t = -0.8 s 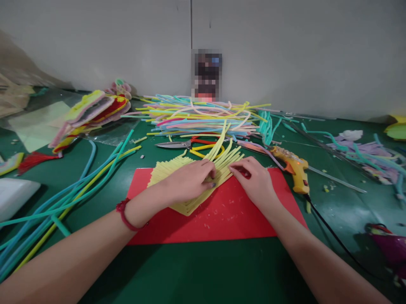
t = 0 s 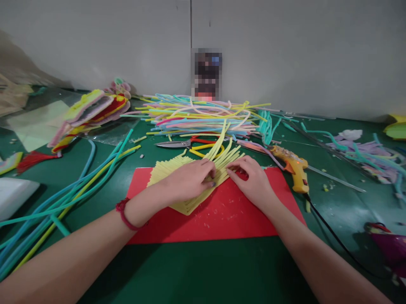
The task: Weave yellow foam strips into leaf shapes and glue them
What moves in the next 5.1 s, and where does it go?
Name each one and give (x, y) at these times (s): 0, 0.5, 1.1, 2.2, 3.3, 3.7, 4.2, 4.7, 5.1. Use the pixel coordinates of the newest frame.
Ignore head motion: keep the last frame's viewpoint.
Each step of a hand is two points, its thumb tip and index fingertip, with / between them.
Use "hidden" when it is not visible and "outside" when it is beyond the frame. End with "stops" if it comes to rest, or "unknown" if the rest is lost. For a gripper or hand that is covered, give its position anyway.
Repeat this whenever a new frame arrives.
right hand: (228, 170)/(227, 170) (232, 167)/(232, 169) (230, 168)/(227, 169) (230, 170)/(227, 170) (230, 170)/(226, 169) (230, 169)/(227, 168) (231, 170)/(228, 170) (230, 170)/(227, 169) (235, 165)/(232, 160)

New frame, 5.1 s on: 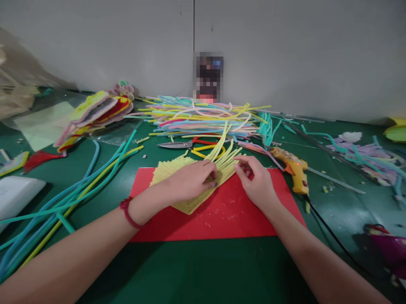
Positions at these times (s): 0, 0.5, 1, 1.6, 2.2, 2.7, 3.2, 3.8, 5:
yellow woven pipe-cleaner leaf: (193, 192) (196, 185) (185, 185) (184, 189) (185, 188) (189, 188) (187, 189) (187, 188) hidden
left hand: (212, 180)/(213, 180) (180, 175)/(189, 169) (152, 169)/(156, 170) (156, 176)/(157, 166) (161, 177)/(161, 168) (164, 173)/(164, 152) (177, 182)/(179, 163) (178, 186)/(182, 167) (107, 163)/(104, 156)
right hand: (237, 165)/(233, 161) (241, 163)/(238, 164) (234, 170)/(233, 169) (240, 168)/(240, 169) (245, 168)/(240, 168) (247, 167)/(240, 168) (201, 189)/(197, 168) (197, 190)/(192, 171) unknown

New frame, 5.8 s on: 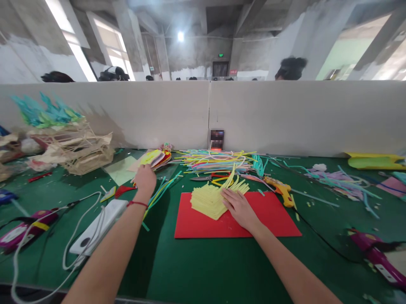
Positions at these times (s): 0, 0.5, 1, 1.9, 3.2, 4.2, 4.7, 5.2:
yellow woven pipe-cleaner leaf: (213, 200) (213, 200) (234, 187) (234, 187) (234, 187) (238, 190) (234, 195) (231, 196)
yellow fan with pink rim and handle: (149, 157) (168, 158) (194, 158) (218, 200) (214, 199) (219, 201) (214, 204) (214, 209)
right hand: (224, 201)/(219, 193) (224, 201)/(219, 192) (237, 192)/(230, 189) (235, 194)/(227, 196) (251, 195)/(249, 190) (253, 193)/(250, 187) (248, 194)/(246, 185) (255, 192)/(250, 185)

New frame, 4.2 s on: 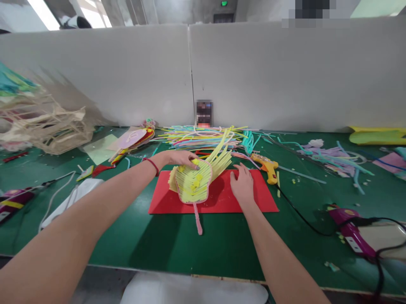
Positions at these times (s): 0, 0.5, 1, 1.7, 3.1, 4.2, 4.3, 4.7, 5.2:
yellow woven pipe-cleaner leaf: (214, 169) (211, 174) (208, 175) (207, 180) (211, 177) stops
yellow fan with pink rim and handle: (193, 181) (189, 184) (190, 188) (190, 188) (190, 188) (193, 187) (192, 188) (191, 187) (204, 166)
left hand: (199, 170)/(200, 169) (194, 174)/(197, 170) (212, 165)/(209, 165) (213, 178)/(210, 178) (162, 169)/(164, 178) (171, 168)/(173, 176) (170, 168)/(173, 177) (169, 167)/(173, 176) (172, 166)/(177, 172)
right hand: (233, 172)/(232, 166) (228, 172)/(228, 164) (235, 171)/(232, 164) (235, 172)/(231, 164) (235, 174)/(230, 168) (211, 179)/(213, 183) (209, 180)/(212, 181) (201, 179)/(211, 179) (215, 164)/(216, 163)

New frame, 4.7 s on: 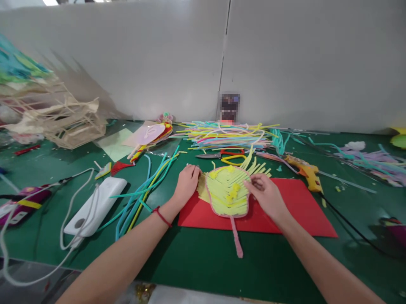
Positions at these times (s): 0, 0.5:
yellow fan with pink rim and handle: (228, 191) (245, 167)
right hand: (242, 182)/(249, 182) (259, 166)/(256, 164)

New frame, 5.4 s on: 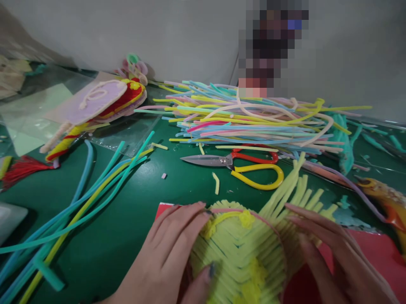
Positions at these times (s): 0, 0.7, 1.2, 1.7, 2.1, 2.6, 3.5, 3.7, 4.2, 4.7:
yellow woven pipe-cleaner leaf: (285, 226) (283, 238) (289, 241) (282, 243) (280, 226) stops
yellow fan with pink rim and handle: (239, 260) (240, 280) (244, 282) (244, 290) (243, 289) (245, 300) (243, 299) (241, 293) (240, 285) (244, 283)
left hand: (203, 261)/(213, 218) (198, 241)/(208, 210) (200, 242)/(211, 213) (202, 242)/(212, 211) (194, 236)/(204, 208) (189, 233)/(204, 221) (194, 270)/(199, 225) (195, 278)/(199, 226) (177, 236)/(194, 218) (185, 274)/(205, 234)
right hand: (306, 247)/(294, 224) (284, 214)/(256, 202) (269, 215)/(277, 220) (285, 225)/(271, 219) (284, 237)/(269, 224) (292, 256)/(274, 239) (288, 255)/(270, 235) (288, 255)/(274, 237) (286, 254)/(272, 236) (291, 249)/(282, 237)

